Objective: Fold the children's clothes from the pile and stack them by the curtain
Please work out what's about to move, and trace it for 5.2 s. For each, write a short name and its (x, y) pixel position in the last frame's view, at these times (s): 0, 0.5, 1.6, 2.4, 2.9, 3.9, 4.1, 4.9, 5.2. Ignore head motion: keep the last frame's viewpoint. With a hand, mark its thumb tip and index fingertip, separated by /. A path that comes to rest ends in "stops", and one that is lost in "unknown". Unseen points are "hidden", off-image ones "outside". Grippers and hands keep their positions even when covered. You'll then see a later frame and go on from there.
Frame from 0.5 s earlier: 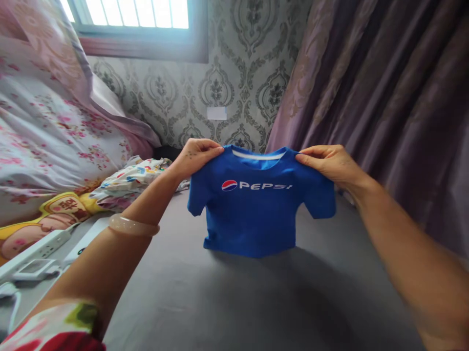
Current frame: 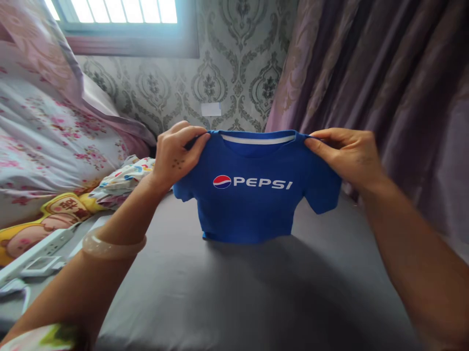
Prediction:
blue Pepsi T-shirt: (251, 193) (248, 223) (242, 239) stops
left hand: (208, 136)/(210, 136) (171, 105)/(171, 108) (228, 187)/(225, 190) (225, 190)/(217, 195) unknown
right hand: (305, 140)/(305, 139) (361, 122)/(351, 115) (262, 193)/(261, 195) (258, 188)/(261, 195) (280, 202)/(285, 202) (286, 204)/(285, 204) (290, 206)/(291, 208) (258, 194)/(257, 193) (261, 194)/(257, 192)

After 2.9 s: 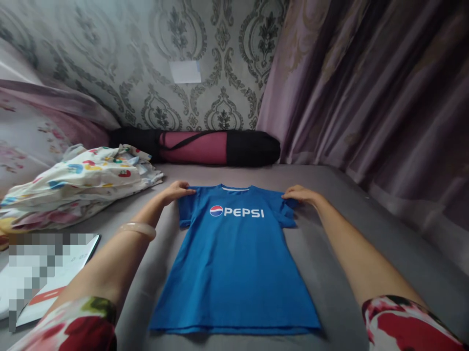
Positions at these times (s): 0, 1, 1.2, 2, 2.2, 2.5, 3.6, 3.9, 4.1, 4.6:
blue Pepsi T-shirt: (236, 246) (234, 243) (234, 243) (235, 248) (233, 247) (235, 247) (237, 241) (235, 240) (233, 236) (234, 243)
right hand: (281, 198)/(287, 199) (289, 202)/(288, 200) (294, 205)/(295, 206) (254, 188)/(253, 186) (258, 189)/(253, 186) (257, 192)/(256, 184) (280, 249)/(277, 229) (271, 263)/(269, 240) (278, 260)/(274, 238) (310, 330)/(297, 292)

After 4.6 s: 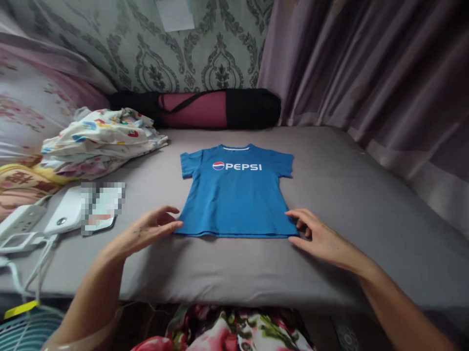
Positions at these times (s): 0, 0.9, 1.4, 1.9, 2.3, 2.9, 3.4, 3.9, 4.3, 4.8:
left hand: (183, 223)/(182, 216) (168, 228)/(184, 211) (172, 231)/(185, 227) (206, 206)/(209, 203) (225, 194)/(219, 180) (220, 178)/(217, 178) (232, 155)/(226, 152) (227, 152)/(222, 145) (217, 151)/(210, 147) (188, 151)/(187, 152)
right hand: (292, 235)/(285, 216) (307, 229)/(289, 215) (305, 239)/(291, 240) (280, 213)/(271, 216) (255, 199)/(254, 185) (254, 188)/(259, 177) (245, 156)/(254, 151) (245, 151)/(252, 146) (254, 150)/(263, 147) (279, 148)/(279, 146)

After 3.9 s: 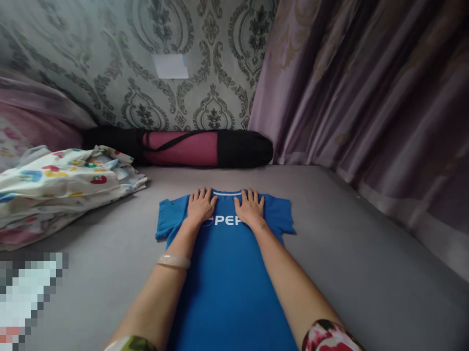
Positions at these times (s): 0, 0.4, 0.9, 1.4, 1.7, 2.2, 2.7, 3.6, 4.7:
left hand: (216, 197)/(210, 188) (203, 196)/(196, 190) (168, 197)/(168, 197) (175, 202)/(167, 206) unknown
right hand: (236, 197)/(243, 189) (247, 196)/(256, 190) (273, 192)/(273, 188) (282, 202)/(282, 203) (281, 198)/(282, 199) (281, 199)/(281, 204) (283, 203)/(286, 208) (237, 199)/(241, 190) outside

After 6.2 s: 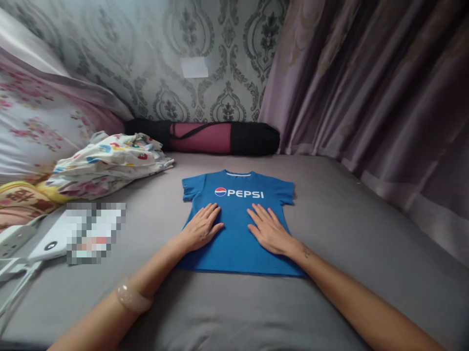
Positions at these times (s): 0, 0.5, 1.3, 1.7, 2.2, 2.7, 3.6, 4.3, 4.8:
left hand: (222, 225)/(220, 208) (213, 219)/(207, 204) (211, 226)/(209, 208) (210, 225)/(209, 207) (204, 218)/(204, 211) (201, 217)/(201, 206) (199, 220)/(201, 208) (274, 195)/(275, 194) (292, 197)/(289, 186)
right hand: (250, 226)/(249, 210) (259, 218)/(258, 205) (205, 188)/(207, 180) (202, 175)/(207, 170) (207, 171)/(208, 170) (213, 219)/(210, 205) (295, 181)/(294, 185) (292, 181)/(289, 185) (306, 172)/(291, 173)

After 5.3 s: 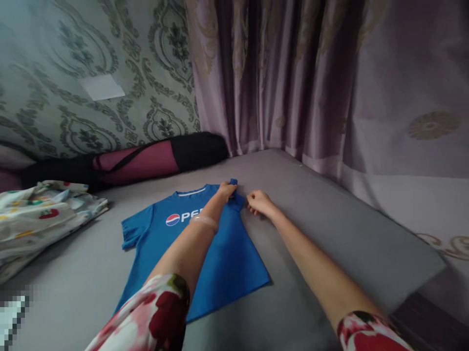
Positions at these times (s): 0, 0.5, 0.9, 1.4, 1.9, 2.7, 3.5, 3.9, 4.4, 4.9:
left hand: (239, 186)/(237, 186) (211, 185)/(208, 185) (202, 194)/(199, 190) (197, 193)/(192, 185) (214, 185)/(214, 186) (220, 184)/(218, 185) (227, 249)/(232, 235) (232, 285)/(236, 258) (230, 290)/(236, 259) (228, 287)/(235, 262)
right hand: (245, 199)/(246, 205) (243, 251)/(247, 249) (239, 270)/(227, 261) (225, 271)/(222, 268) (228, 268)/(221, 252) (225, 280)/(219, 249) (221, 300)/(211, 313) (208, 218)/(210, 206) (204, 199)/(210, 190) (201, 191)/(207, 183)

